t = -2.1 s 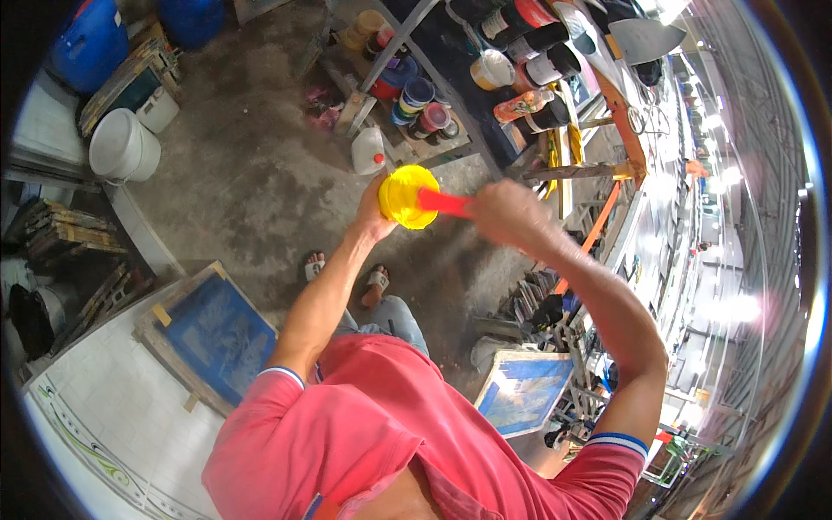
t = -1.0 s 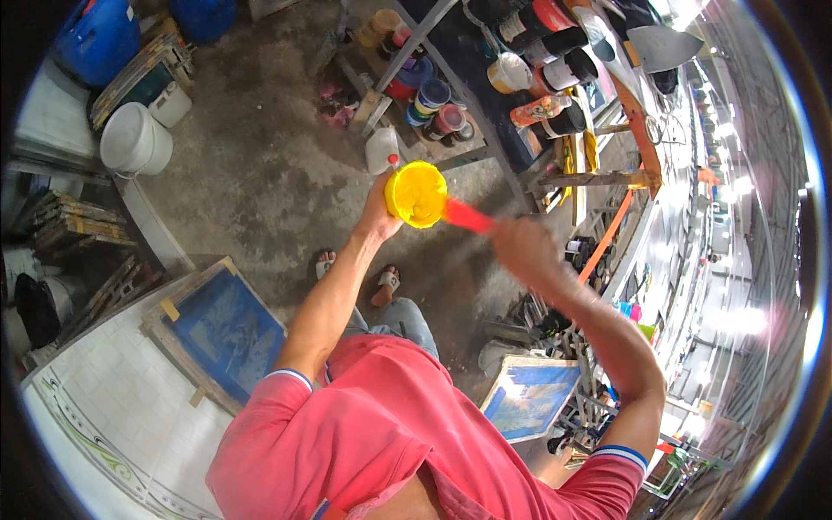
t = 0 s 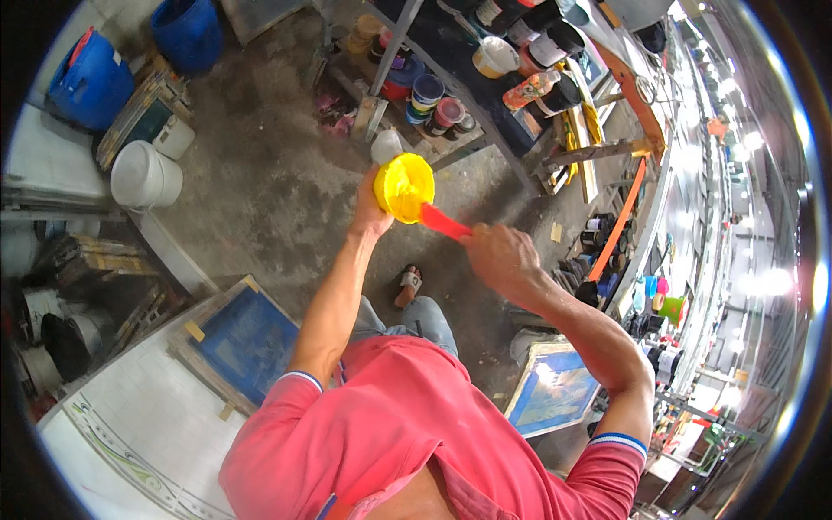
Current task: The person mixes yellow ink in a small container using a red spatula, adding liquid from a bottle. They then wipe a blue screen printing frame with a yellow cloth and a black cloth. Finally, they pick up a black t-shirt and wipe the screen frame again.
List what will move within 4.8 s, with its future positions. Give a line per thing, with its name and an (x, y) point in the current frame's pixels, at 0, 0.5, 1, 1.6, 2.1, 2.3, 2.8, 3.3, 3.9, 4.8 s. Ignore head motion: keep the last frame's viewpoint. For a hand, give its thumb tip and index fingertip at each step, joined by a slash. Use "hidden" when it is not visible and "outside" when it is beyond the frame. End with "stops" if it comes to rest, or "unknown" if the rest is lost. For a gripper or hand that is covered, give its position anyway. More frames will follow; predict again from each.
small yellow ink container: (404, 187) (400, 190) (394, 189) (395, 187) (389, 172) (393, 163) (413, 148) (442, 135) (437, 149) (452, 150)
red spatula: (449, 226) (439, 225) (434, 217) (459, 210) (455, 203) (455, 180) (423, 226) (453, 211) (446, 217) (456, 217)
orange-labelled plastic bottle: (529, 90) (529, 90) (529, 90) (529, 90) (529, 90) (529, 90) (529, 90) (529, 90) (517, 188) (525, 187)
left hand: (375, 166)/(398, 159) (368, 167)/(394, 162) (364, 168)/(392, 162) (363, 165)/(391, 162) (357, 153)/(384, 148) (359, 142)/(390, 136) (390, 139)/(409, 131) (412, 116)/(439, 111) (414, 126)/(437, 128) (430, 129)/(454, 130)
right hand: (471, 235)/(488, 240) (467, 228)/(485, 238) (464, 223)/(483, 232) (469, 227)/(486, 233) (467, 217)/(484, 222) (468, 211)/(481, 219) (508, 121)/(515, 122) (514, 92)/(533, 98) (524, 181)/(494, 195) (525, 190)/(498, 206)

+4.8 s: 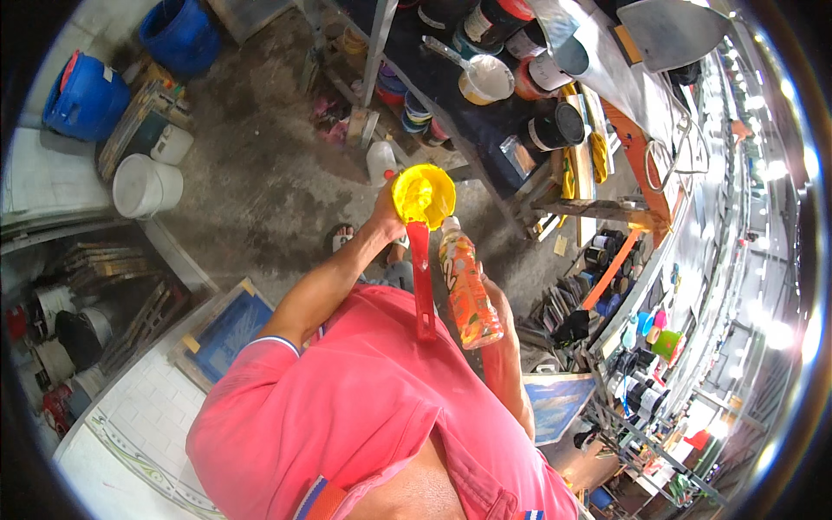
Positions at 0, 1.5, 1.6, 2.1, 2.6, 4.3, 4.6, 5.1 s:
small yellow ink container: (424, 196) (383, 173) (376, 174) (399, 161) (432, 205) (472, 304) (480, 293) (479, 281)
red spatula: (421, 270) (395, 246) (391, 247) (414, 231) (458, 203) (560, 328) (540, 320) (515, 347)
orange-labelled plastic bottle: (468, 286) (518, 116) stops
left hand: (401, 171)/(427, 173) (360, 160)/(385, 153) (354, 160)/(379, 153) (370, 141)/(399, 137) (418, 170)/(444, 176) (480, 283)/(498, 282) (474, 271)/(495, 274) (462, 256)/(486, 262)
right hand: (487, 263)/(457, 276) (502, 115)/(526, 120) (500, 115)/(524, 117) (419, 220)/(408, 231) (494, 217)/(489, 203) (530, 352)/(530, 349) (550, 329)/(553, 326) (521, 360)/(529, 370)

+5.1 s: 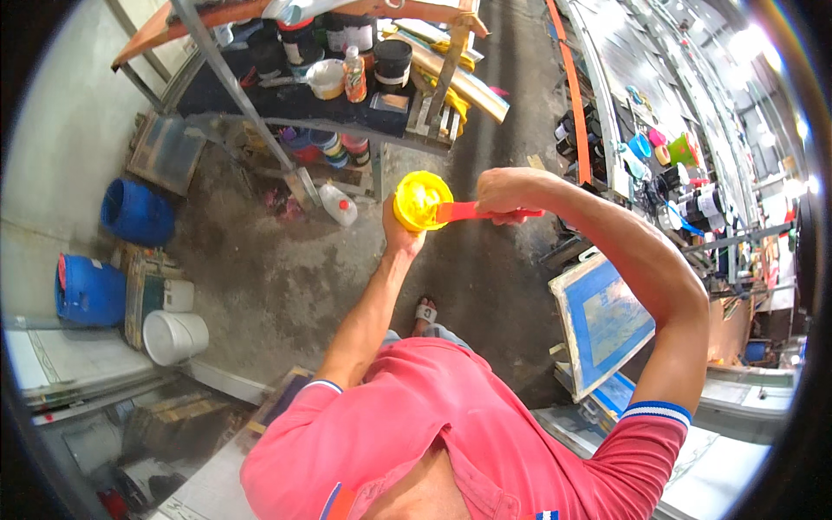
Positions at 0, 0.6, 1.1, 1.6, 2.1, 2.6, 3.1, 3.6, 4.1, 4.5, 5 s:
small yellow ink container: (422, 201) (427, 211) (467, 210) (534, 169) (560, 105) (542, 48) (528, 8) outside outside outside outside
red spatula: (471, 211) (445, 176) (518, 236) (586, 166) (593, 103) (581, 48) outside outside outside outside outside
left hand: (391, 192)/(413, 183) (404, 193)/(426, 183) (439, 196)/(462, 191) (517, 149)/(536, 151) (546, 91)/(562, 93) (528, 38)/(538, 39) (517, 2)/(527, 0) outside outside outside outside
right hand: (487, 217)/(507, 221) (470, 177)/(472, 172) (530, 241)/(541, 254) (603, 173)/(602, 172) (606, 110)/(608, 114) (582, 46)/(591, 53) outside outside outside outside outside

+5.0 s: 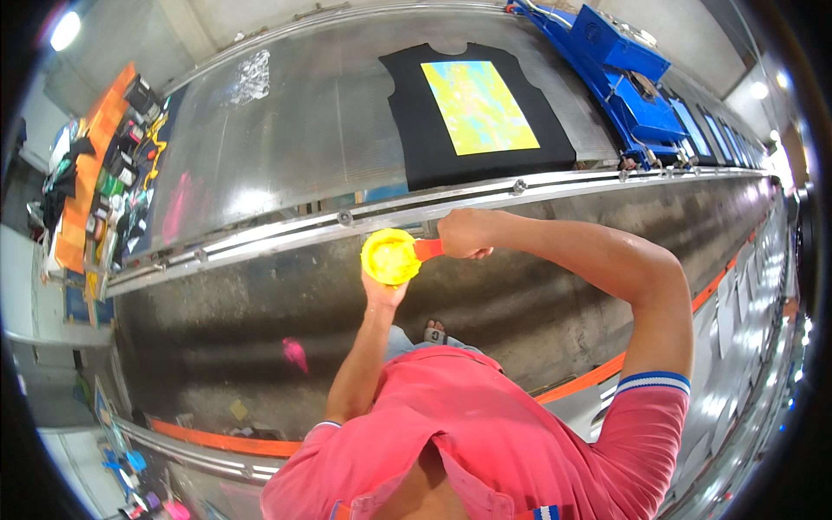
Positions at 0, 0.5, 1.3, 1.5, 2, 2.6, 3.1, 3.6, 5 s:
small yellow ink container: (390, 257) (365, 281) (316, 288) (299, 301) (288, 309) (284, 309) (283, 307) (287, 306) (245, 345)
red spatula: (433, 247) (419, 265) (338, 279) (315, 279) (299, 298) (287, 293) (285, 308) (297, 299) (250, 316)
left hand: (370, 247)/(388, 236) (337, 280)/(354, 261) (292, 293)/(301, 275) (275, 307)/(285, 287) (269, 315)/(276, 295) (264, 316)/(271, 295) (263, 316)/(270, 295) (266, 315)/(272, 296) (230, 358)/(230, 340)
right hand: (465, 253)/(473, 257) (436, 258)/(451, 260) (348, 279)/(367, 265) (330, 275)/(344, 261) (313, 290)/(323, 284) (304, 289)/(310, 283) (301, 298)/(307, 292) (306, 298)/(320, 285) (252, 307)/(265, 292)

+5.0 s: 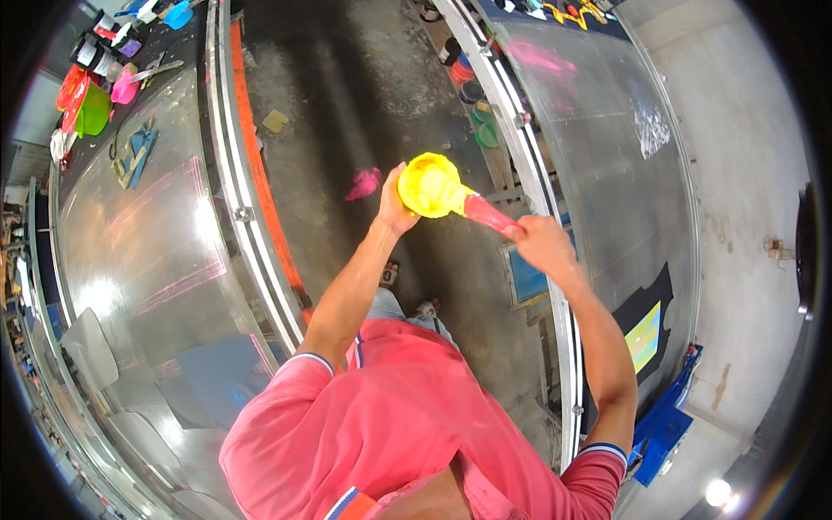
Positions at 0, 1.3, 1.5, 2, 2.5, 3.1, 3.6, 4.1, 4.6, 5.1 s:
small yellow ink container: (429, 186) (391, 77) (381, 56) (352, 10) outside outside outside outside stops
red spatula: (489, 214) (448, 59) (425, 45) outside outside outside outside outside outside outside
left hand: (403, 162)/(430, 163) (361, 70)/(381, 62) (355, 49)/(375, 40) (330, 6)/outside outside outside outside outside stops
right hand: (508, 227)/(521, 236) (464, 56)/(475, 64) (446, 40)/(461, 48) outside outside outside outside outside outside outside

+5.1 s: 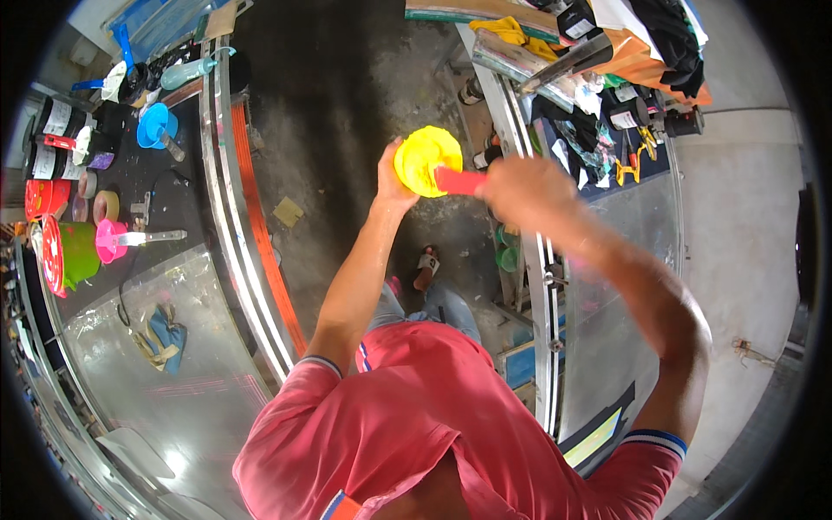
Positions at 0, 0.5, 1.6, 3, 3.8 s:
small yellow ink container: (428, 162) (413, 159) (422, 156) (445, 165) (440, 163)
red spatula: (463, 182) (460, 181) (483, 177) (506, 180) (509, 175)
left hand: (397, 133)/(426, 130) (382, 140)/(412, 137) (392, 133)/(425, 129) (413, 144)/(444, 144) (406, 141)/(437, 137)
right hand: (495, 192)/(508, 192) (479, 190)/(504, 197) (512, 198)/(516, 201) (526, 192)/(539, 200) (534, 204)/(534, 196)

